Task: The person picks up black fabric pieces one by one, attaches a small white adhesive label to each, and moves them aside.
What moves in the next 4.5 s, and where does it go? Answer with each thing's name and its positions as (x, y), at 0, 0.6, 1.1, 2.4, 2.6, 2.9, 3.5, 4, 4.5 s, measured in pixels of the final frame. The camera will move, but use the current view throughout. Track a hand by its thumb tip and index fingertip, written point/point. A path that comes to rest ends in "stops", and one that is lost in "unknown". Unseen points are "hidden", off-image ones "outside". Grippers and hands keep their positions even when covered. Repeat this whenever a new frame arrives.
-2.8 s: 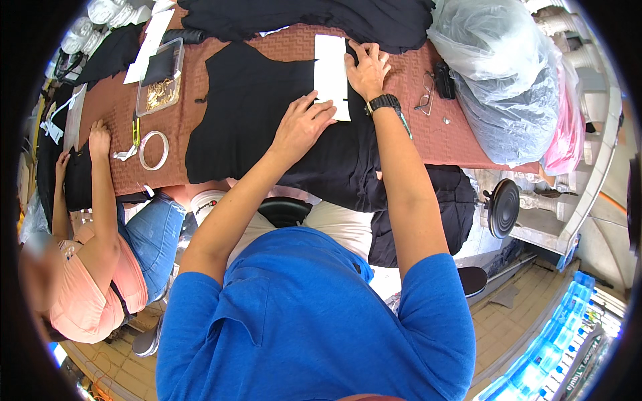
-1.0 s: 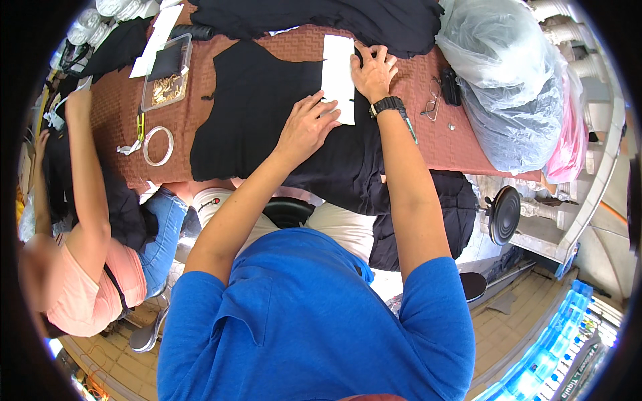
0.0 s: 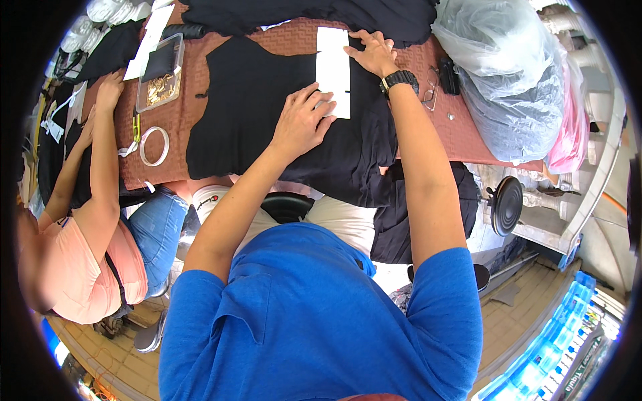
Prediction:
small gold metal tag: hidden hidden hidden hidden hidden hidden hidden (277, 57) (364, 94)
left hand: (332, 117)/(334, 105) (331, 118)/(333, 102) (330, 118)/(332, 102) (341, 111)/(342, 91) (341, 112)/(342, 92) (339, 109)/(342, 91) (339, 109)/(342, 92) (339, 109)/(340, 89) (335, 108)/(338, 89)
right hand: (344, 51)/(351, 35) (344, 50)/(352, 34) (344, 50)/(351, 34) (322, 36)/(321, 24) (203, 66)/(197, 61) (158, 96)/(159, 97) (156, 96)/(156, 93) (276, 64)/(281, 60) (370, 97)/(370, 92)

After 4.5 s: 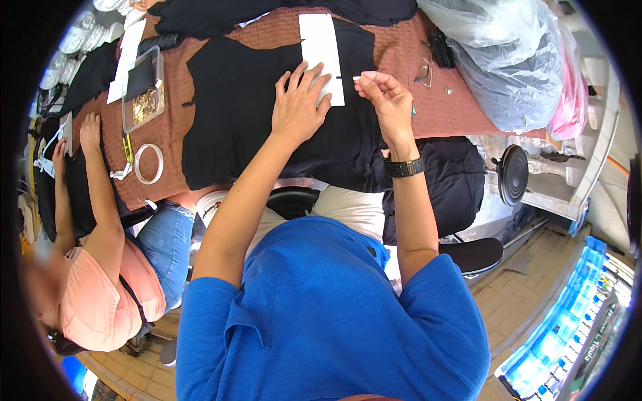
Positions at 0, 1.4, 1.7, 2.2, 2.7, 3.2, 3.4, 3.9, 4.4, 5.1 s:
small gold metal tag: (356, 78) (342, 74) stops
small white adhesive label: hidden hidden hidden hidden hidden hidden hidden (155, 88) (172, 76) (199, 61)
right hand: (363, 80)/(362, 75) (347, 75)/(347, 61) (351, 71)/(352, 58) (345, 73)/(353, 59) (344, 74)/(354, 60) (343, 73)/(353, 60) (343, 73)/(353, 59) (208, 73)/(211, 59) (163, 84)/(162, 75) (205, 52)/(212, 49)

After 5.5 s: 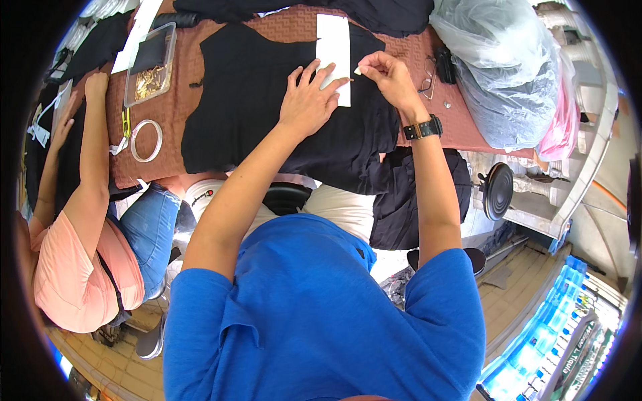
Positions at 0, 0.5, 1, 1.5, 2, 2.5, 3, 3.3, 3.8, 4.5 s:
white notched paper template: (334, 59) (334, 59) (334, 59) (334, 59) (334, 59) (334, 59) (334, 59) (334, 59) (333, 59) (333, 27)
small white adhesive label: (358, 70) (350, 76) (350, 77) (350, 79) (350, 79) (349, 79) (351, 78) (352, 77) (349, 80) hidden
left hand: (336, 94)/(346, 78) (335, 94)/(343, 78) (335, 94)/(344, 78) (336, 94)/(345, 79) (335, 95)/(343, 79) (334, 95)/(346, 77) (334, 94)/(345, 77) (335, 95)/(343, 77) (328, 75)/(311, 54) (323, 36)/(318, 33)
right hand: (361, 67)/(359, 62) (352, 73)/(352, 64) (353, 75)/(351, 60) (353, 73)/(350, 60) (353, 73)/(348, 60) (352, 73)/(348, 60) (366, 82)/(366, 71) (362, 85)/(361, 73) (356, 90)/(354, 76) (351, 97)/(350, 79)

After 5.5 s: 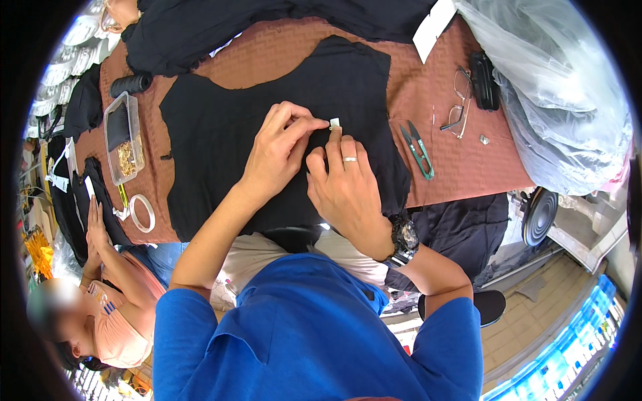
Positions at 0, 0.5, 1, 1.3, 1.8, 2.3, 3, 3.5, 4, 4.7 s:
small white adhesive label: (335, 123) (335, 124) (335, 128) (332, 127) (333, 126) (332, 130) (333, 133) stops
left hand: (306, 132)/(321, 123) (313, 132)/(333, 123) (321, 138)/(333, 128) (331, 143)/(338, 129) (329, 142)/(337, 128) (330, 143)/(337, 130) (340, 151)/(343, 122) (343, 160)/(345, 126) (344, 163)/(345, 125) (275, 179)/(271, 161)
right hand: (316, 171)/(324, 151) (313, 185)/(325, 163) (351, 115)/(354, 107) (339, 108)/(348, 102) (340, 105)/(350, 100) (341, 108)/(353, 101) (429, 96)/(434, 95) (442, 128)/(446, 126) (438, 113)/(451, 98) (435, 92)/(438, 79)

